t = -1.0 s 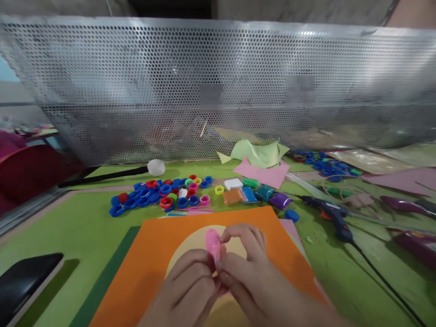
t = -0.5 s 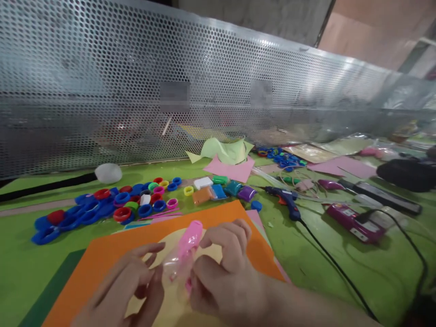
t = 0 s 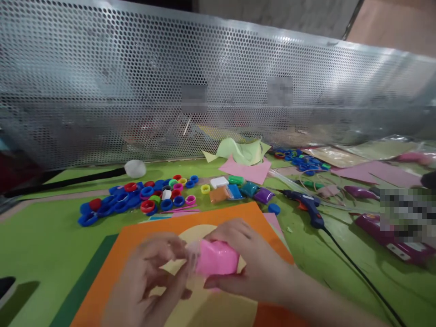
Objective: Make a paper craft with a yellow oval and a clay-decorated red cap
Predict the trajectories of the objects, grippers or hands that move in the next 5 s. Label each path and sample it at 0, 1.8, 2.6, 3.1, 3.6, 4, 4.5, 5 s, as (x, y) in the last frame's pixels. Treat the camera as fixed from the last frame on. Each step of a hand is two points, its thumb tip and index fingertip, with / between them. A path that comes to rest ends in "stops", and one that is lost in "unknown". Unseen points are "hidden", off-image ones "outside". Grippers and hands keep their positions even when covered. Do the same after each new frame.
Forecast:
pink clay packet: (215, 258) (228, 226) (229, 223) (228, 217) stops
small pink clay piece: hidden (117, 218) (185, 241) (182, 238) (179, 235) (177, 233) hidden hidden
right hand: (205, 287)/(204, 247) (217, 238)/(223, 216) (224, 223)/(221, 213) (200, 275)/(193, 255) (202, 278)/(199, 275) (228, 226)/(221, 233) (219, 236)/(221, 251) (228, 229)/(225, 237)

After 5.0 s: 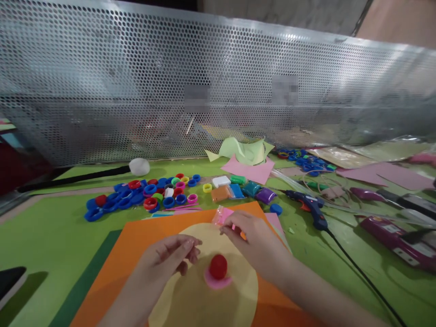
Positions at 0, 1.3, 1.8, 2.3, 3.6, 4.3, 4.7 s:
red cap with pink clay: (218, 269) (218, 270) (219, 263) (222, 239) (215, 245) (209, 249) (208, 263)
left hand: (194, 240)/(196, 251) (197, 242)/(199, 247) (194, 237)/(197, 238) unknown
right hand: (227, 228)/(225, 235) (216, 263)/(222, 252) (208, 277)/(221, 257) (209, 249)/(216, 229) (208, 260)/(211, 236) (211, 261)/(213, 236) (220, 270)/(222, 244)

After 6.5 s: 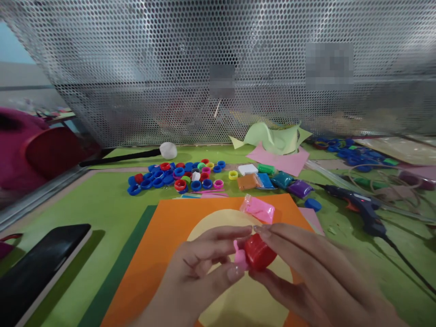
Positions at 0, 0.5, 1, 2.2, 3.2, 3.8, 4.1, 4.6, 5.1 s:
red cap with pink clay: (259, 252) (258, 250) (251, 253) (251, 257) (251, 257) (251, 258) (250, 257) (251, 249) (249, 249)
left hand: (252, 261)/(253, 244) (238, 255)/(247, 251) (234, 243)/(238, 244) (219, 220)/(227, 216) (252, 269)/(249, 241) (230, 226)/(224, 239) (229, 228)/(235, 225) (232, 230)/(228, 237) (228, 223)/(225, 230)
right hand: (262, 262)/(259, 238) (262, 259)/(260, 236) (255, 258)/(252, 239) (282, 243)/(281, 258) (248, 260)/(265, 279) (256, 253)/(249, 239) (259, 260)/(254, 254) (251, 254)/(252, 249) (253, 256)/(246, 243)

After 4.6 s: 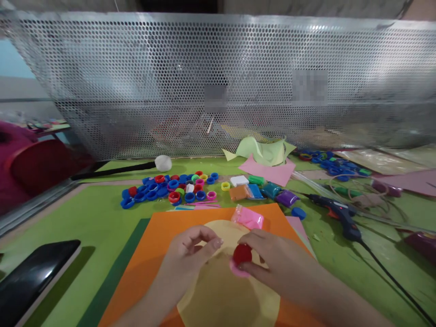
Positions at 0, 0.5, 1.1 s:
left hand: (223, 239)/(219, 246) (218, 232)/(216, 240) (215, 228)/(208, 234)
right hand: (242, 263)/(243, 259) (243, 265)/(236, 252) (241, 270)/(234, 248)

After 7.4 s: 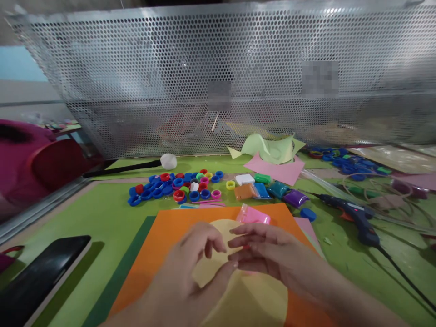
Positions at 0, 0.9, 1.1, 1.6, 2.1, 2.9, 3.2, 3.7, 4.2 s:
red cap with pink clay: (248, 270) (248, 270) (249, 255) (253, 250) (267, 220) (245, 238) (242, 241) (256, 210) (271, 198)
orange paper sheet with yellow oval: (226, 274) (226, 274) (226, 274) (226, 274) (228, 276) (233, 275) (231, 278) (215, 271) (216, 267)
dark green paper sheet: (125, 268) (125, 268) (125, 268) (125, 268) (148, 221) (141, 230) (139, 232) hidden hidden
left hand: (226, 261)/(220, 252) (208, 234)/(210, 236) (193, 225)/(193, 228) (172, 209)/(174, 208) (171, 227)/(186, 217) (164, 244)/(171, 224) (160, 251)/(164, 231) (188, 250)/(157, 215) (214, 298)/(218, 236)
right hand: (244, 249)/(236, 234) (263, 234)/(252, 236) (256, 248)/(254, 247) (259, 252)/(258, 250) (273, 223)/(269, 218) (252, 241)/(249, 238) (250, 246)/(247, 244) (260, 211)/(259, 208) (276, 202)/(272, 210)

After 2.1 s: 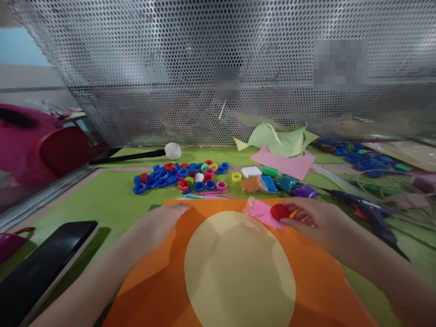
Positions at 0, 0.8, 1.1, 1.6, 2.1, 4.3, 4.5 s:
red cap with pink clay: (279, 213) (255, 231) (251, 234) (269, 202) (288, 190) hidden (260, 265)
orange paper sheet with yellow oval: (234, 267) (240, 266) (237, 269) (222, 261) (222, 258) (249, 266) (247, 266)
dark green paper sheet: (154, 209) (147, 217) (144, 220) hidden hidden (144, 246) (143, 247)
left hand: (176, 216)/(191, 206) (169, 231)/(176, 213) (165, 239)/(169, 219) (194, 239)/(162, 203) (220, 286)/(224, 227) (172, 280)/(174, 247) (180, 278)/(174, 246)
right hand: (283, 217)/(278, 211) (260, 234)/(256, 230) (257, 238)/(253, 236) (270, 203)/(268, 200) (287, 195)/(284, 203) unknown

